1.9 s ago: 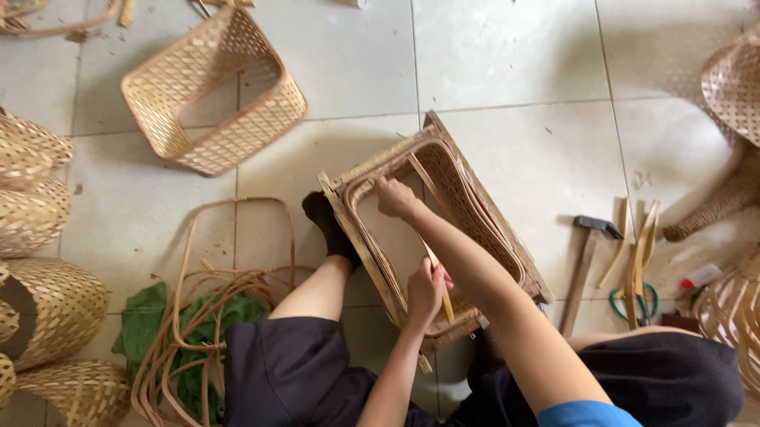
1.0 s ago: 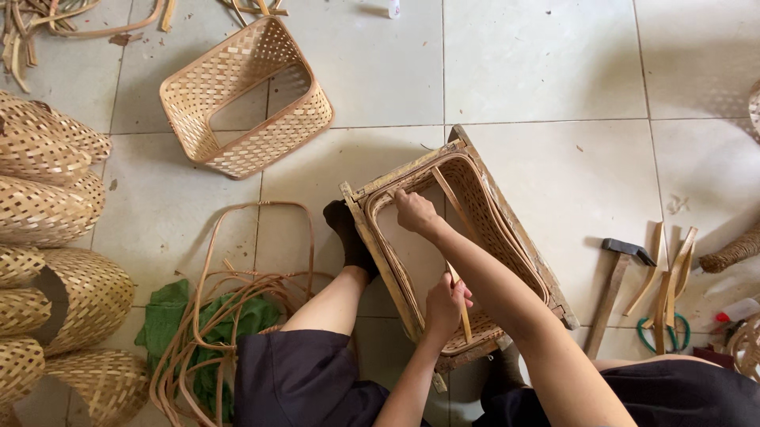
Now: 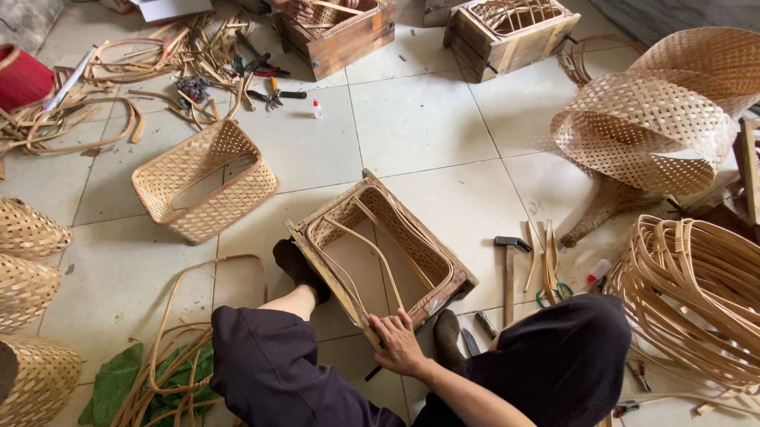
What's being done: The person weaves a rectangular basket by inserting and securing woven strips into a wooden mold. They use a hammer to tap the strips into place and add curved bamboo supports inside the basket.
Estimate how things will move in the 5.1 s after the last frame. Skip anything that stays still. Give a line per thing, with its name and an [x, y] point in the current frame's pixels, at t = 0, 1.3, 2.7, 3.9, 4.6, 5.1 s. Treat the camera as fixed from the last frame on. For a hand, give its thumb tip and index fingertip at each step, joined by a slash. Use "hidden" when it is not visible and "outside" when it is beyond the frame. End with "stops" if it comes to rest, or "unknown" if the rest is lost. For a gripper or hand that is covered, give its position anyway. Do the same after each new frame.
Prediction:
wooden mold with woven basket: [380, 259] [377, 242] [372, 266] stops
hammer with wooden handle: [509, 273] [509, 273] [514, 263] [492, 263] [467, 230] [467, 230]
short bent bamboo strip: hidden hidden hidden hidden [505, 214] [423, 239]
right hand: [378, 355]/[373, 312] [431, 315]/[422, 297] [513, 282]/[522, 275] [502, 322]/[510, 305] [507, 227]/[507, 219] [421, 207]/[416, 216]

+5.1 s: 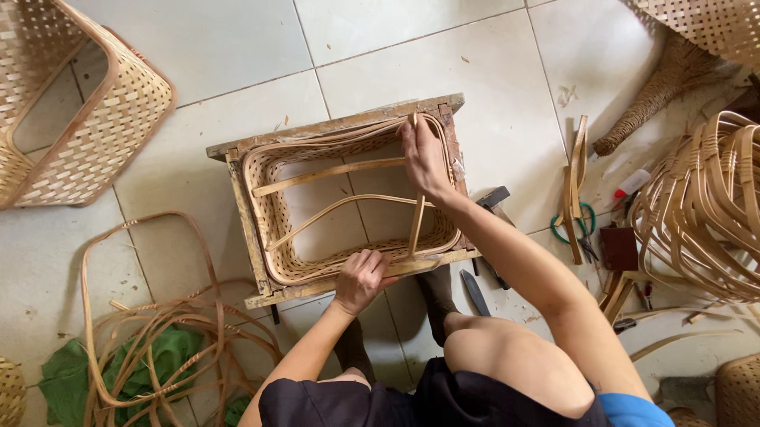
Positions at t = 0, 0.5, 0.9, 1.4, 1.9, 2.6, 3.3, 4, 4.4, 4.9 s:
wooden mold with woven basket: [347, 202] [349, 198] [348, 200] [348, 200] [348, 199] [338, 215] [353, 200] stops
short bent bamboo strip: hidden hidden hidden hidden hidden [582, 155] [636, 142] [386, 198] stops
left hand: [395, 280]/[386, 256] [396, 221]/[381, 202] [369, 133]/[363, 123] [367, 133]/[357, 126] [366, 132]/[357, 127] [369, 300]/[358, 272] [375, 284]/[365, 261] [380, 285]/[367, 263] [350, 137]/[345, 116] [350, 126]/[343, 121]
right hand: [408, 118]/[401, 130] [393, 121]/[395, 132] [393, 132]/[398, 135] [390, 143]/[394, 140] [389, 141]/[391, 142] [570, 165]/[578, 161] [668, 125]/[660, 131] [373, 125]/[370, 139] [366, 134]/[369, 139] [362, 146]/[363, 144]

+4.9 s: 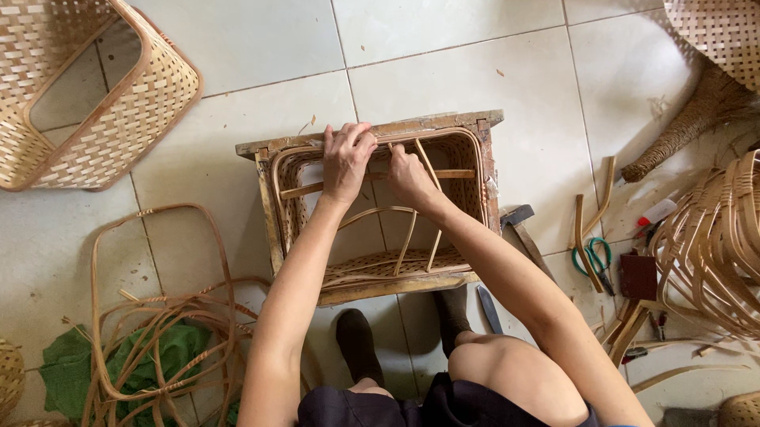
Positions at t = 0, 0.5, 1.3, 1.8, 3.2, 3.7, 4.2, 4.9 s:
wooden mold with woven basket: [378, 209] [367, 223] [381, 205] [384, 206] [353, 216] [353, 218] [357, 220] [377, 218]
short bent bamboo strip: [607, 199] [607, 199] [579, 104] [555, 257] hidden outside hidden hidden
left hand: [381, 135]/[376, 131] [361, 207]/[361, 192] [370, 294]/[356, 273] [368, 290]/[356, 268] [350, 297]/[334, 278] [351, 299]/[336, 280] [354, 298]/[340, 279] [364, 297]/[347, 275]
right hand: [390, 156]/[392, 154] [474, 160]/[461, 147] [579, 104]/[577, 97] [524, 146]/[516, 142] outside outside outside [406, 62]/[417, 49]

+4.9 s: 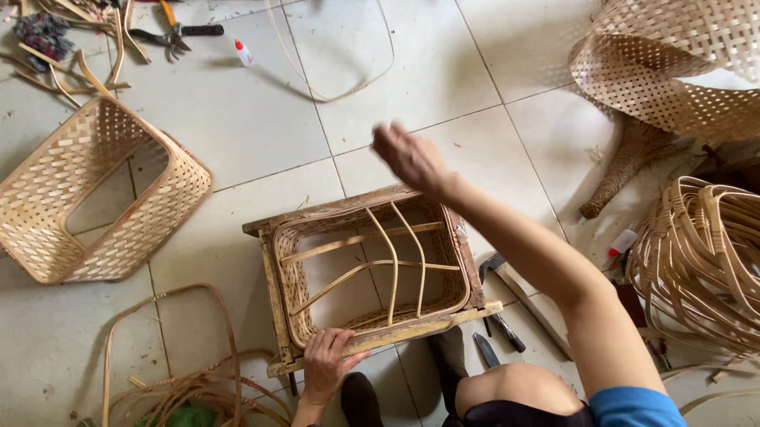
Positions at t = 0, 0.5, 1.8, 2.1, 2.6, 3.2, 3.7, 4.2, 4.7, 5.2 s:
wooden mold with woven basket: [370, 275] [382, 276] [377, 275] [376, 284] [380, 290] [384, 271] [381, 269] [381, 268] [385, 280] [383, 274]
short bent bamboo strip: [542, 283] [542, 283] [542, 283] [542, 283] [537, 255] [361, 295] [366, 294] [369, 289] [366, 297] [360, 286]
bamboo rim hoop: [332, 47] [336, 123] hidden hidden hidden hidden hidden hidden hidden hidden
left hand: [367, 354]/[349, 333] [390, 366]/[377, 343] [343, 224]/[342, 222] [329, 237]/[332, 233] [300, 255]/[300, 248] [316, 230]/[311, 230] [314, 232]/[310, 231] [317, 233]/[312, 231] [313, 242]/[311, 238] [286, 272]/[281, 261]
right hand: [375, 147]/[383, 137] [373, 215]/[369, 223] [358, 240]/[363, 234] [371, 257]/[364, 238] [527, 243]/[528, 239] [337, 235]/[337, 231] [339, 240]/[342, 237] [344, 248]/[346, 243] [346, 259]/[341, 247] [506, 294]/[510, 272]

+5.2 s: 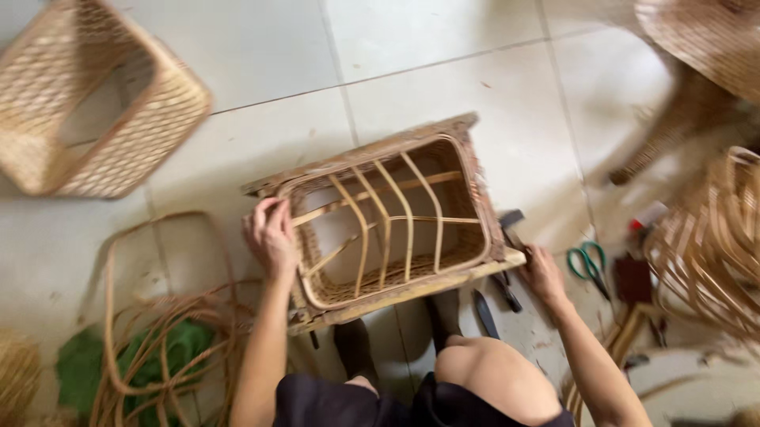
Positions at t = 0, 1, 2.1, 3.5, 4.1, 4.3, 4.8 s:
wooden mold with woven basket: [386, 223] [393, 209] [391, 221] [379, 227] [379, 227] [380, 221] [392, 213]
hammer with wooden handle: [525, 251] [283, 194] [424, 159] [510, 204] [503, 308] [459, 305] [377, 307]
left hand: [284, 208]/[279, 197] [300, 232]/[284, 211] [310, 166]/[325, 162] [374, 243]/[381, 204] [311, 301]/[302, 260] [311, 298]/[299, 279] [320, 289]/[310, 272]
right hand: [513, 258]/[522, 235] [324, 198]/[303, 167] [453, 175]/[445, 143] [512, 220]/[519, 190] [512, 323]/[506, 291] [487, 319]/[474, 290] [452, 312]/[424, 289]

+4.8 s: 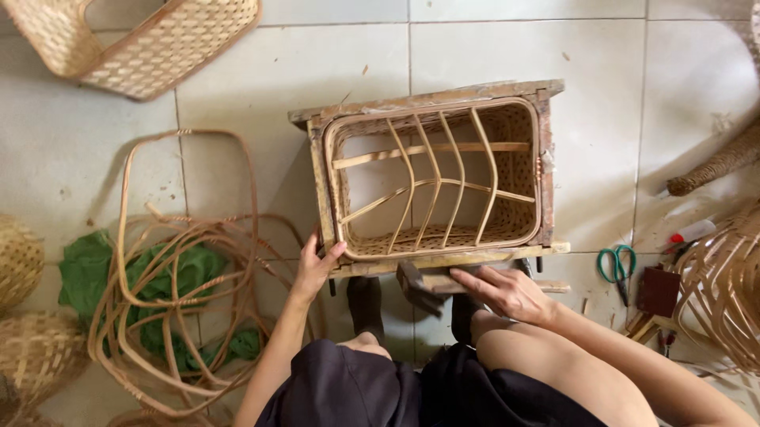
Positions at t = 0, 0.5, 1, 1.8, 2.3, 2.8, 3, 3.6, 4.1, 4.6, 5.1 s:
wooden mold with woven basket: [432, 180] [440, 175] [441, 174] [436, 180] [418, 199] [418, 209] [430, 157] [419, 197] [413, 205] [418, 200] [421, 199]
hammer with wooden handle: [457, 285] [327, 267] [269, 214] [512, 86] [645, 137] [640, 121] [640, 121] [640, 121] [612, 126] [643, 152] [540, 174]
left hand: [343, 244]/[334, 224] [309, 225]/[327, 212] [344, 235]/[328, 210] [329, 209]/[321, 198] [310, 212]/[316, 186] [307, 215]/[309, 195] [291, 189]/[293, 172] [310, 200]/[303, 180] [317, 183]/[289, 165] [325, 184]/[294, 163] [325, 182]/[294, 165]
right hand: [477, 294]/[455, 266] [417, 270]/[386, 247] [400, 222]/[383, 188] [526, 129]/[534, 99] [585, 189]/[607, 173] [535, 200]/[533, 181] [567, 180]/[565, 165] [533, 195]/[532, 179] [583, 173]/[610, 161] [739, 168]/[708, 178] [511, 241]/[512, 247]

